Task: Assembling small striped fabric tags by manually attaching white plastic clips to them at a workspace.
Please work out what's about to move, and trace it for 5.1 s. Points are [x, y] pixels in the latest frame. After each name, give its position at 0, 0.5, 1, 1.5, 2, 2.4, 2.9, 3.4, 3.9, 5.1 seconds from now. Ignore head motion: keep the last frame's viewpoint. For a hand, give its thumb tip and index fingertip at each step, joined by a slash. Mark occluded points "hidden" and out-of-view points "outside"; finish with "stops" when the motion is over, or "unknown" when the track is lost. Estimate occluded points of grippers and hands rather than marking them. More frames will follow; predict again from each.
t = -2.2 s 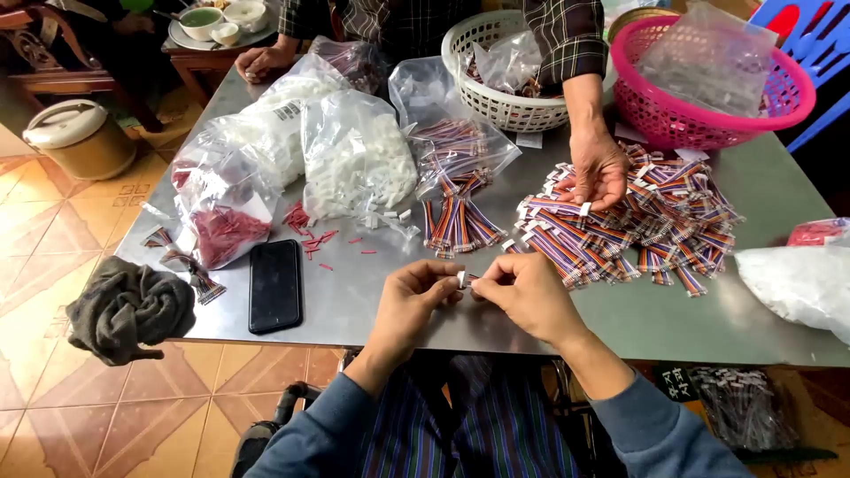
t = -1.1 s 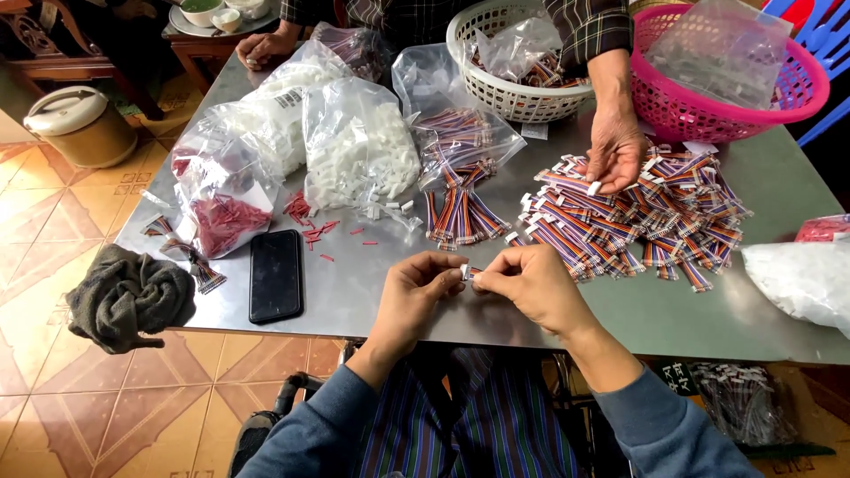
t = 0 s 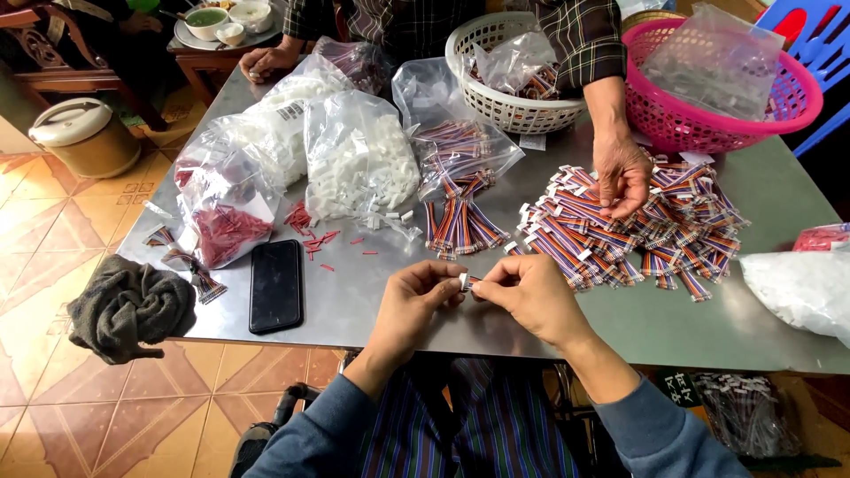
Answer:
striped ribbon cable: [474, 283] [473, 283] [471, 286] [471, 283] [471, 284] [470, 283] [459, 284] [464, 286] [452, 274] [457, 279]
white plastic clip: [464, 281] [461, 281] [462, 283] [461, 281] [460, 283] [461, 280] [454, 277] [450, 275] [442, 268] [450, 271]
left hand: [458, 282]/[462, 272] [459, 285]/[461, 274] [461, 283]/[464, 273] [457, 282]/[460, 272] [458, 284]/[461, 276] [456, 277]/[462, 272] [450, 266]/[459, 282] [446, 264]/[448, 284] [439, 257]/[442, 275] [448, 263]/[450, 282]
right hand: [471, 289]/[477, 293] [472, 288]/[475, 297] [470, 290]/[469, 300] [468, 289]/[472, 298] [472, 286]/[470, 292] [475, 283]/[469, 294] [457, 284]/[456, 292] [454, 285]/[454, 295] [457, 275]/[458, 288] [454, 286]/[453, 295]

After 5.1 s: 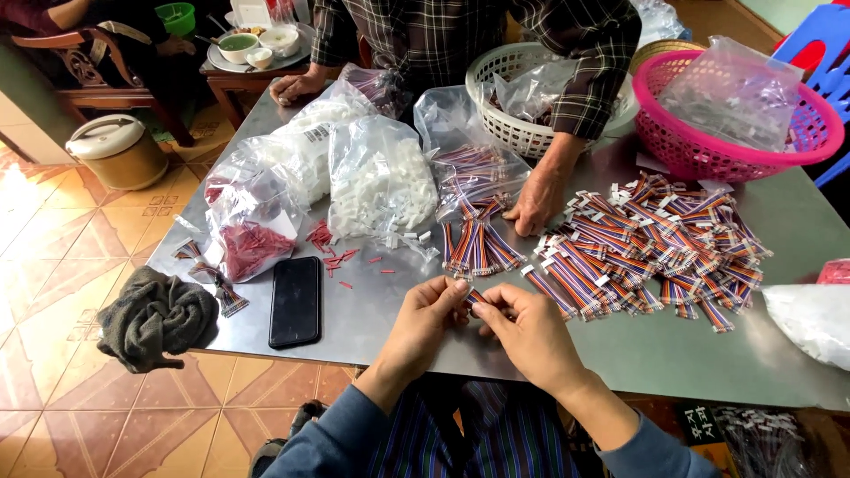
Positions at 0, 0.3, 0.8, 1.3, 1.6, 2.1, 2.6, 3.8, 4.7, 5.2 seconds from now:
striped ribbon cable: hidden hidden hidden hidden hidden hidden hidden hidden [504, 141] [368, 142]
left hand: [467, 282]/[469, 302] [471, 286]/[477, 303] [477, 290]/[473, 309] [473, 288]/[471, 307] [469, 287]/[467, 307] [470, 288]/[461, 313] [470, 290]/[469, 313] [467, 272]/[451, 267] [454, 261]/[446, 269] [465, 265]/[458, 265]
right hand: [473, 305]/[472, 315] [473, 302]/[470, 318] [480, 301]/[475, 319] [473, 304]/[474, 323] [475, 306]/[472, 327] [474, 306]/[477, 327] [473, 308]/[478, 328] [620, 248]/[620, 237] [528, 151]/[526, 155] [393, 144]/[383, 145]

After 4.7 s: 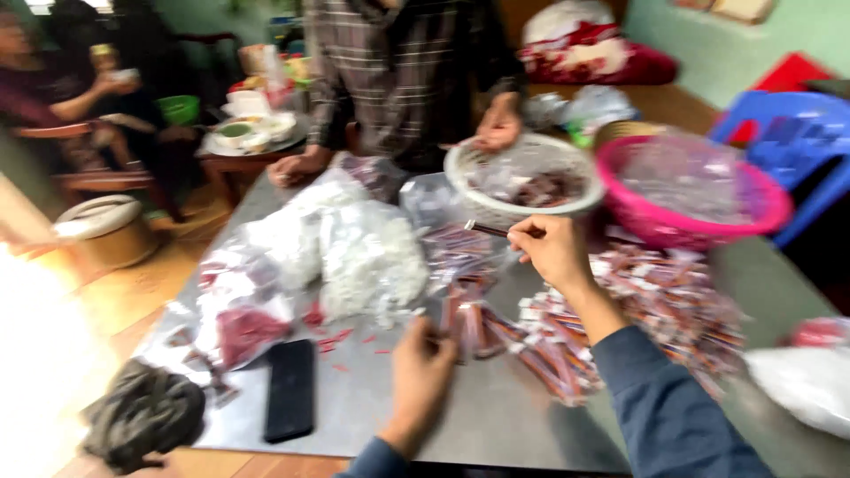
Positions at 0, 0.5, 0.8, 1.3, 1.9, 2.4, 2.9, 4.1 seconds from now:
striped ribbon cable: [489, 230] [362, 228] [355, 232] [357, 235] [319, 312] [319, 312] [319, 312] hidden
striped ribbon cable: hidden hidden hidden [443, 311] [462, 348] [482, 375] [504, 390] [506, 403]
left hand: [448, 342]/[441, 351] [460, 346]/[452, 346] [453, 348]/[453, 345] [458, 342]/[454, 341] [458, 368]/[457, 364] [482, 409]/[483, 413] [501, 427]/[482, 415] [505, 435]/[506, 446]
right hand: [511, 234]/[510, 238] [385, 227]/[376, 228] [377, 241]/[354, 239] [398, 239]/[374, 236] [480, 418]/[473, 424] [475, 406]/[471, 402] [496, 387]/[505, 405] [497, 392]/[504, 405]

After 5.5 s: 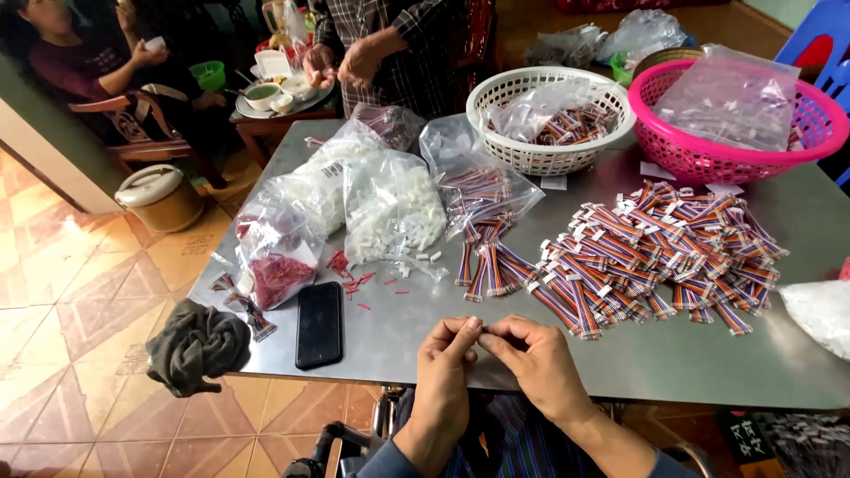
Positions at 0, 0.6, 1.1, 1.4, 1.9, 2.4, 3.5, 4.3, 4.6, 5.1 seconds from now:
striped ribbon cable: [481, 331] [489, 322] [494, 317] [492, 313] [492, 307] [490, 312] [491, 317] [500, 324] stops
white plastic clip: hidden hidden [468, 321] [473, 317] [480, 313] [480, 315] [481, 313] [490, 319] [486, 316] [490, 322]
left hand: [477, 322]/[474, 335] [439, 259]/[439, 253] [472, 320]/[467, 321] [474, 314]/[474, 315] [478, 317]/[478, 311] [476, 318]/[483, 311] [477, 309]/[483, 301] [485, 323]/[488, 310] [482, 322]/[487, 310] [487, 327]/[491, 313]
right hand: [479, 337]/[476, 343] [491, 324]/[492, 340] [492, 319]/[492, 328] [490, 319]/[493, 327] [490, 308]/[490, 314] [491, 310]/[490, 317] [494, 318]/[493, 327] [498, 329]/[501, 342] [502, 321]/[507, 341] [500, 330]/[504, 339]

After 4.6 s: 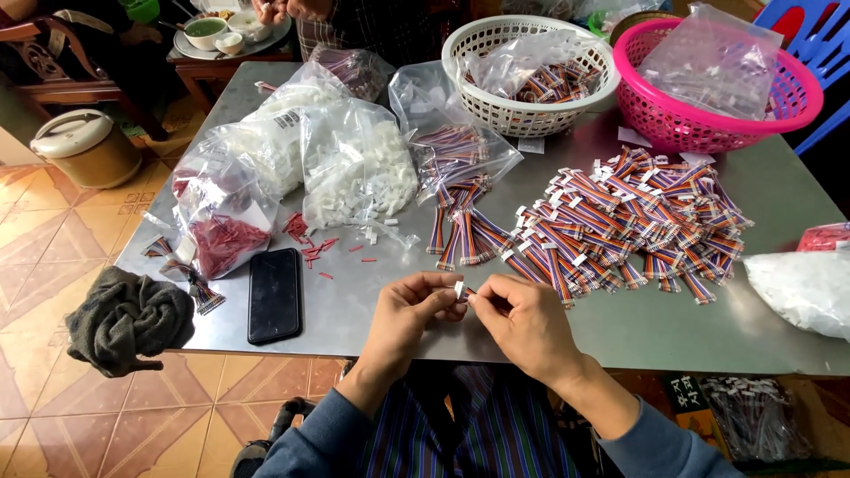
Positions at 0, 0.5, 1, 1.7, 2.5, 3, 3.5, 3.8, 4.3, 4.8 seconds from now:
left hand: [454, 294]/[459, 281] [460, 300]/[463, 284] [457, 298]/[462, 285] [455, 300]/[461, 288] [455, 298]/[460, 285] [455, 283]/[464, 285] [457, 285]/[466, 297] [447, 281]/[453, 301] [449, 279]/[455, 300] [453, 283]/[448, 306]
right hand: [476, 294]/[481, 315] [473, 304]/[478, 313] [472, 299]/[470, 311] [466, 306]/[470, 315] [469, 301]/[467, 307] [465, 294]/[457, 305] [454, 295]/[451, 314] [458, 294]/[457, 311] [454, 303]/[460, 312] [470, 292]/[465, 297]

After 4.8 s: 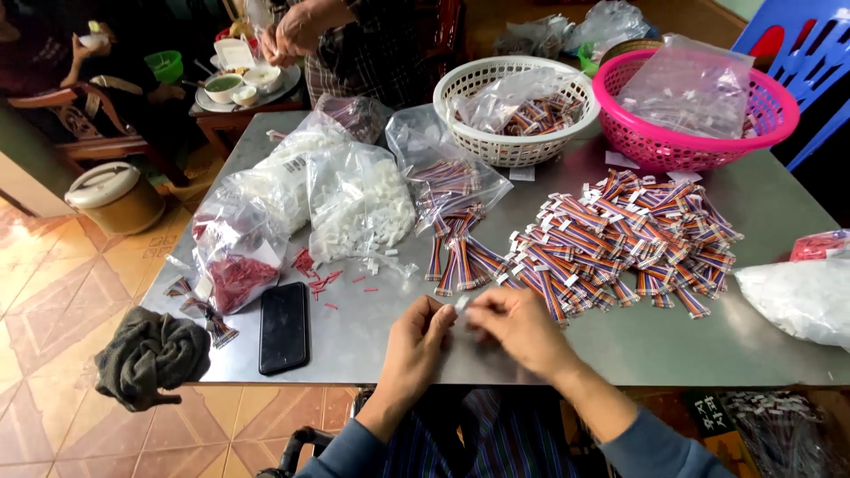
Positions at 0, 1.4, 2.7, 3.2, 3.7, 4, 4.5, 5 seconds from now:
striped ribbon cable: [471, 308] [545, 293] stops
white plastic clip: [461, 304] [543, 261] stops
striped ribbon cable: hidden [471, 303] [465, 353] [468, 353] [470, 354] [479, 358] [455, 328] [446, 321]
left hand: [450, 307]/[446, 329] [470, 335]/[473, 340] [454, 321]/[453, 326] [458, 326]/[452, 330] [458, 324]/[460, 328] [460, 330]/[453, 338] [451, 319]/[451, 324] [380, 272]/[368, 274]
right hand: [466, 315]/[461, 319] [460, 330]/[457, 327] [447, 338]/[458, 353] [450, 339]/[463, 354] [450, 342]/[451, 352] [455, 348]/[478, 359] [452, 326]/[450, 338] [446, 326]/[446, 331]

